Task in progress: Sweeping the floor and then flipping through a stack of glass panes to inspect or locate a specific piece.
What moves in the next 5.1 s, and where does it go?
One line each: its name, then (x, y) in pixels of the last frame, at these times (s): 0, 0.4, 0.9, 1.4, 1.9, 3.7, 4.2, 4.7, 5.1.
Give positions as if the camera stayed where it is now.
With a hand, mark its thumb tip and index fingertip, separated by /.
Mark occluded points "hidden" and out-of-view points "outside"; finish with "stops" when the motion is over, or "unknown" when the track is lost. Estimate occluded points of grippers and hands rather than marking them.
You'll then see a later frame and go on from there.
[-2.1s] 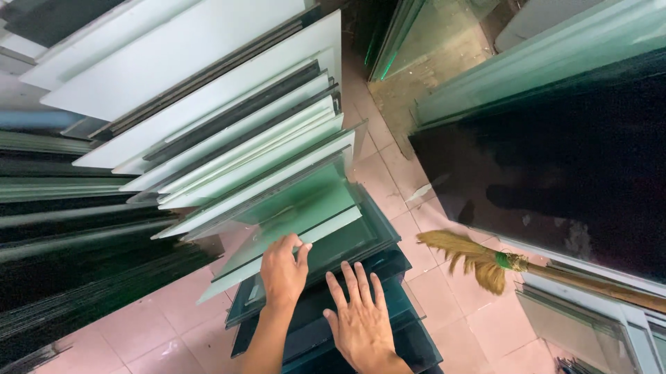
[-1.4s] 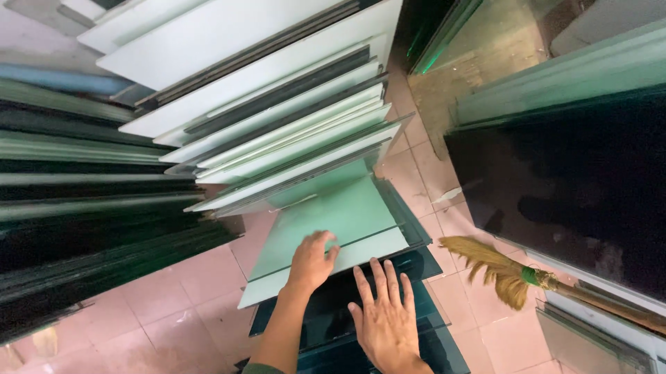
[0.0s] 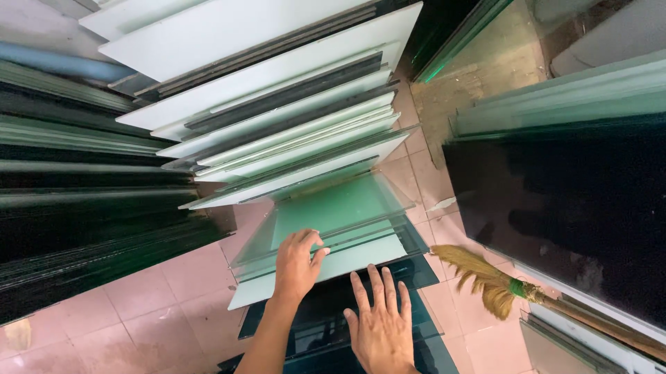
bunch of clear glass panes: (321, 223) (325, 223) (326, 220) (345, 215) (348, 214) (324, 214) (323, 228) (322, 231) (317, 233)
clear rectangular glass pane: hidden hidden hidden hidden hidden hidden hidden (492, 299) (350, 260)
left hand: (326, 250)/(319, 248) (325, 257)/(325, 244) (338, 266)/(320, 239) (345, 249)/(321, 223) (352, 241)/(328, 217) (349, 249)/(331, 227) (346, 266)/(336, 253) (348, 271)/(338, 257) (351, 275)/(340, 259)
right hand: (347, 311)/(354, 273) (367, 316)/(364, 281) outside outside/(387, 367) (361, 370)/(361, 332) unknown

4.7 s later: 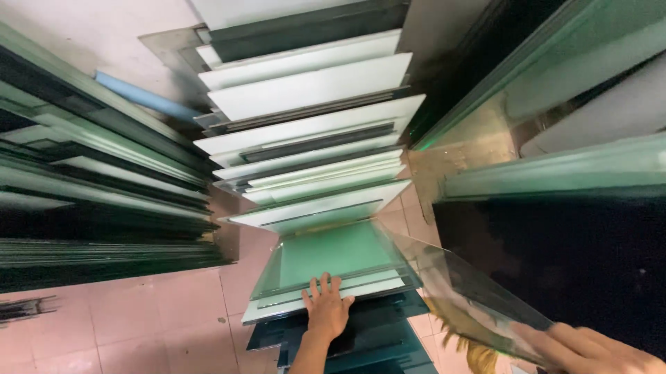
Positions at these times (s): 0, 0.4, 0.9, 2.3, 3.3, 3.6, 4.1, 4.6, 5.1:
bunch of clear glass panes: (328, 260) (323, 261) (320, 258) (339, 241) hidden hidden hidden hidden hidden
clear rectangular glass pane: (468, 296) (367, 262) (323, 251) (349, 234) hidden hidden hidden hidden hidden
long clear glass pane: (323, 217) (323, 217) (323, 217) (308, 224) hidden hidden hidden hidden hidden
large white frosted glass pane: (321, 209) (321, 209) (321, 209) (321, 209) (341, 246) (339, 249) (340, 256) (335, 259) (335, 275)
grey-tinted transparent glass pane: hidden hidden (321, 197) (321, 197) (319, 203) (331, 233) (345, 233) (344, 234) (342, 247)
bunch of pale frosted glass panes: (326, 178) (326, 178) (326, 178) (326, 178) (326, 178) (326, 178) (326, 178) (324, 176) (339, 224)
left hand: (349, 296)/(340, 283) (351, 299)/(342, 285) (354, 300)/(344, 286) (331, 215)/(332, 224) (327, 207)/(323, 207) (336, 245)/(332, 245) (336, 204)/(329, 178) (322, 183)/(319, 173) (338, 238)/(337, 237)
right hand: (531, 368)/(506, 317) (420, 303)/(386, 285) (357, 270)/(337, 265) (350, 303)/(348, 277) (342, 284)/(353, 246) stops

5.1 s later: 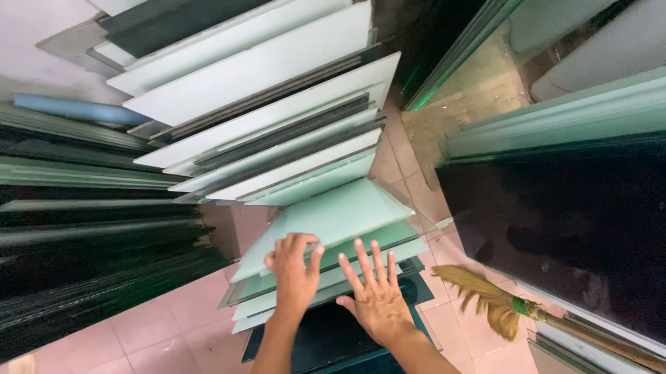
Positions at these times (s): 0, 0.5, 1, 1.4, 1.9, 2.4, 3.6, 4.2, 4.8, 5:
large white frosted glass pane: (331, 275) (332, 275) (325, 277) (320, 266) (320, 238) (320, 212) (320, 212) (320, 212) (320, 212) hidden
grey-tinted transparent glass pane: (328, 255) (326, 259) (342, 254) (362, 258) hidden hidden hidden hidden hidden hidden
bunch of pale frosted glass panes: (323, 226) (327, 230) (336, 229) (340, 229) (329, 230) (320, 205) (330, 207) (325, 204) (317, 207) (317, 206)
left hand: (319, 248)/(319, 245) (324, 261)/(326, 254) (326, 266)/(326, 256) (325, 262)/(323, 252) (320, 244)/(306, 231) (313, 225)/(290, 208) (327, 220)/(313, 213) (326, 213)/(313, 210) stops
right hand: (337, 299)/(339, 255) (336, 299)/(339, 255) (335, 295)/(340, 250) (342, 300)/(355, 257) outside outside outside/(372, 359) outside/(367, 348) outside/(366, 341) outside/(367, 343)

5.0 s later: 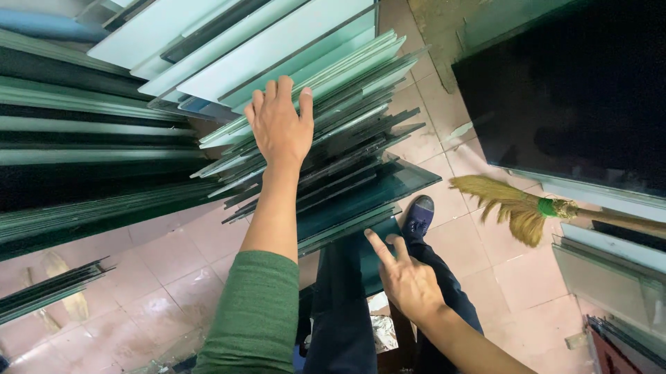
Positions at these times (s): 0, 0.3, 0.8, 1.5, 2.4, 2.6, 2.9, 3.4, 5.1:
bunch of pale frosted glass panes: (302, 89) (302, 93) (300, 94) (301, 98) (316, 113) (313, 108) (307, 108) (305, 103) (312, 120)
small clear glass pane: (349, 249) (349, 249) (353, 253) (346, 256) (360, 272) (357, 266) (351, 258) (350, 259) hidden
left hand: (305, 91)/(293, 95) (304, 93)/(292, 96) (300, 93)/(290, 98) (301, 97)/(292, 101) (318, 110)/(305, 108) (315, 106)/(302, 107) (314, 106)/(301, 105) (310, 98)/(298, 98) (328, 116)/(309, 119)
right hand: (385, 266)/(373, 237) (380, 255)/(397, 227) (357, 230)/(390, 216) (365, 248)/(386, 225) (362, 296)/(345, 264) (361, 294)/(345, 263) (358, 291)/(351, 274) (359, 275)/(353, 273) unknown

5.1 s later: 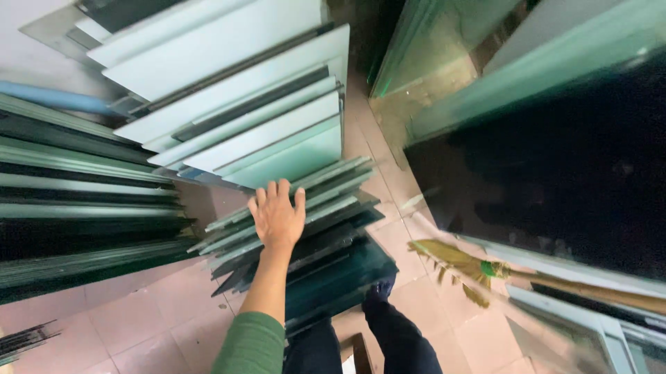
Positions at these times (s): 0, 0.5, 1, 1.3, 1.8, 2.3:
bunch of pale frosted glass panes: (289, 194) (294, 191) (288, 199) (282, 199) (270, 202) (280, 195)
small clear glass pane: hidden hidden (386, 155) (288, 166) (282, 183) (287, 186)
left hand: (302, 192)/(287, 193) (312, 205)/(301, 207) (316, 213)/(302, 208) (319, 212)/(305, 206) (319, 211)/(304, 206) (314, 219)/(300, 214)

